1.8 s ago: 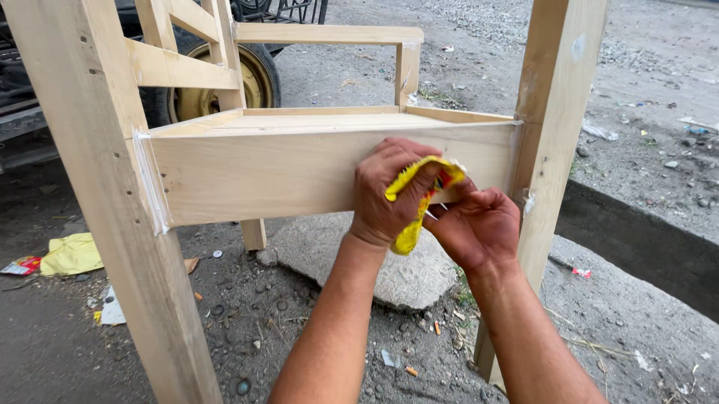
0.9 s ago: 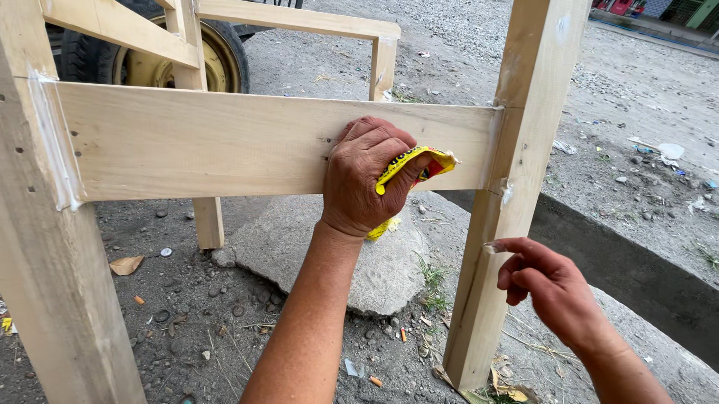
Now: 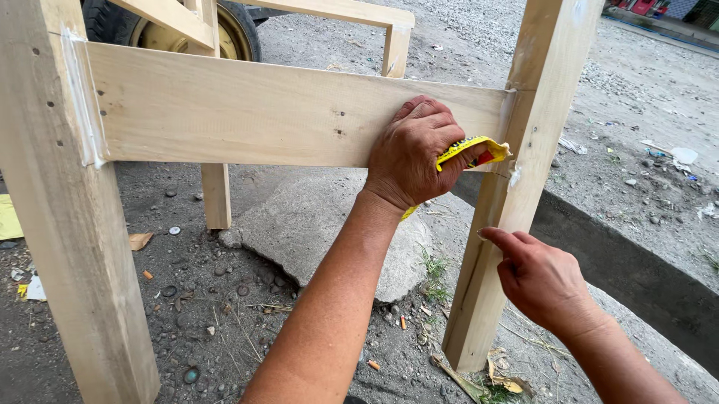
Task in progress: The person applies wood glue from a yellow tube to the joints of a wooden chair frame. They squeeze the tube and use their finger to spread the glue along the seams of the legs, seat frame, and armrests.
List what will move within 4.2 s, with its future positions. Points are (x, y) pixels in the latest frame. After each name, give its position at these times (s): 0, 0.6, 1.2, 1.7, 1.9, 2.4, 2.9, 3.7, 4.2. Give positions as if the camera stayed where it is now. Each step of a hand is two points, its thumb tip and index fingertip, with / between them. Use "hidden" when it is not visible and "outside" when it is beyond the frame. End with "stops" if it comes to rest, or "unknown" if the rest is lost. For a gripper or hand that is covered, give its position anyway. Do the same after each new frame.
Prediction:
left hand: (509, 139)/(474, 131) (511, 138)/(478, 132) (518, 144)/(476, 134) (528, 138)/(486, 130) (526, 137)/(487, 127) (527, 137)/(485, 130) (523, 140)/(480, 135) (513, 142)/(487, 129) (502, 137)/(485, 131)
right hand: (508, 260)/(485, 231) (497, 267)/(478, 237) (505, 264)/(487, 234) (501, 281)/(480, 253) (488, 291)/(473, 271) (496, 290)/(474, 262) (490, 308)/(482, 286) (462, 276)/(464, 261) (409, 221)/(425, 189)

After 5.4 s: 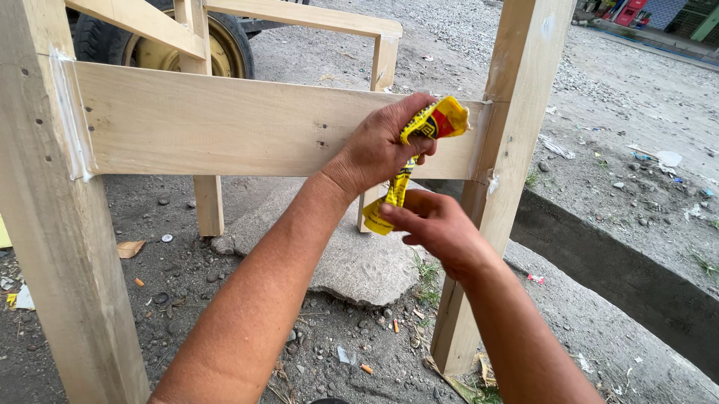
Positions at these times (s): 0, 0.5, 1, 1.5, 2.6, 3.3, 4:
yellow wood glue tube: (418, 140) (435, 150) (436, 165) (437, 169) stops
left hand: (457, 133)/(466, 89) (472, 164)/(455, 126) (459, 159)/(446, 155) (454, 166)/(442, 162) (468, 173)/(461, 158) (480, 170)/(457, 160) (478, 169)/(458, 158)
right hand: (392, 209)/(391, 206) (464, 208)/(474, 176) (456, 196)/(458, 173) (460, 198)/(462, 177) (488, 283)/(464, 265) (475, 322)/(468, 292) (483, 323)/(457, 281)

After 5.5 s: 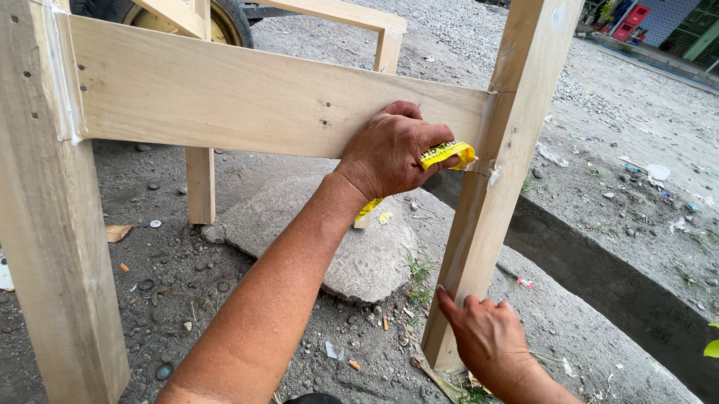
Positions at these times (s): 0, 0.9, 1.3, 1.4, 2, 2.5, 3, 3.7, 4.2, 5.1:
right hand: (473, 319)/(442, 285) (469, 202)/(461, 168) (473, 206)/(465, 171) (474, 214)/(468, 176) (472, 307)/(447, 284) (455, 328)/(448, 291) (465, 330)/(446, 288) (453, 345)/(439, 307) stops

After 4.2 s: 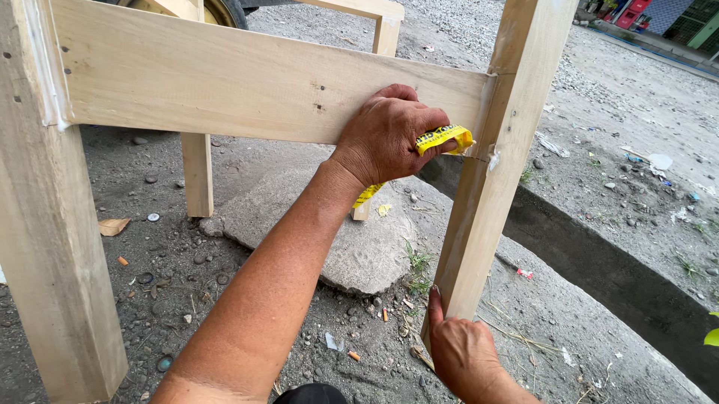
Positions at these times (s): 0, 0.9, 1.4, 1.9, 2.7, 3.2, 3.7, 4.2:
right hand: (452, 331)/(439, 290) (450, 331)/(437, 293) (467, 327)/(443, 287) (473, 290)/(452, 252) (443, 322)/(429, 292) (460, 190)/(463, 159) (468, 193)/(468, 156) (460, 306)/(438, 284)

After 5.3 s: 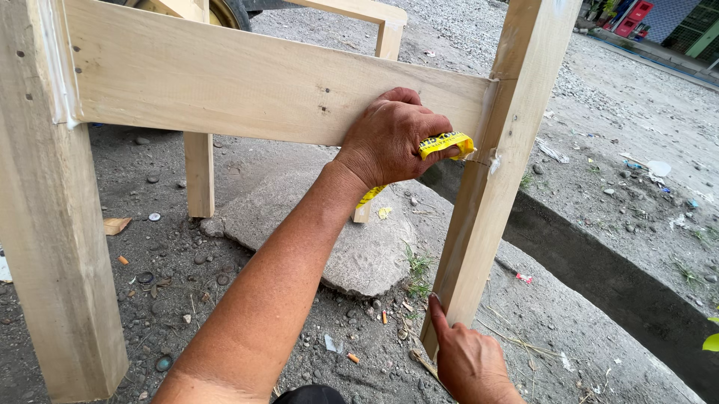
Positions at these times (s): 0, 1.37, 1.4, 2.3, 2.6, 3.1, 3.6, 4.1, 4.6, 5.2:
yellow wood glue tube: (443, 143) (442, 143) (442, 142) (442, 142) (442, 142) (441, 142) (442, 143) (442, 151) (442, 152) (452, 175)
left hand: (482, 145)/(459, 137) (479, 146)/(459, 135) (479, 147)/(460, 135) (481, 145)/(458, 135) (482, 144)/(462, 135) (478, 140)/(459, 134) (479, 139)/(466, 132) (484, 157)/(472, 138) (489, 155)/(465, 144) (456, 160)/(467, 161)
right hand: (455, 345)/(436, 296) (447, 359)/(424, 324) (450, 360)/(427, 325) (435, 368)/(420, 337) (435, 364)/(418, 333) (472, 204)/(471, 164) (462, 198)/(461, 156) (460, 290)/(439, 263) (459, 351)/(432, 321) (454, 361)/(426, 319)

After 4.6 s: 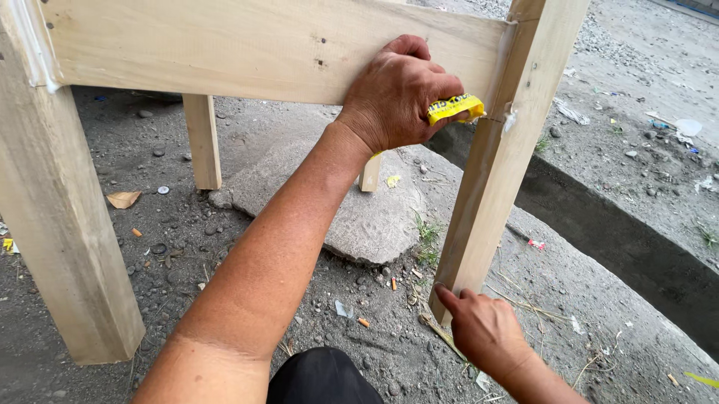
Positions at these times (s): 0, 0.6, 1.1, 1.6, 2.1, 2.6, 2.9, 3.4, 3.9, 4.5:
yellow wood glue tube: (453, 108) (464, 132) (463, 128) (461, 130) stops
left hand: (504, 108)/(478, 97) (468, 116)/(480, 116) (473, 111)/(484, 109) (472, 115)/(471, 115) (471, 116)/(475, 112) (474, 118)/(478, 109) (476, 119)/(472, 112) stops
right hand: (468, 315)/(441, 287) (463, 325)/(436, 285) (463, 335)/(438, 297) (436, 331)/(425, 305) (434, 332)/(416, 306) (430, 333)/(416, 308) (427, 340)/(434, 303) (452, 315)/(445, 314) (420, 323)/(439, 319) (416, 330)/(445, 295)

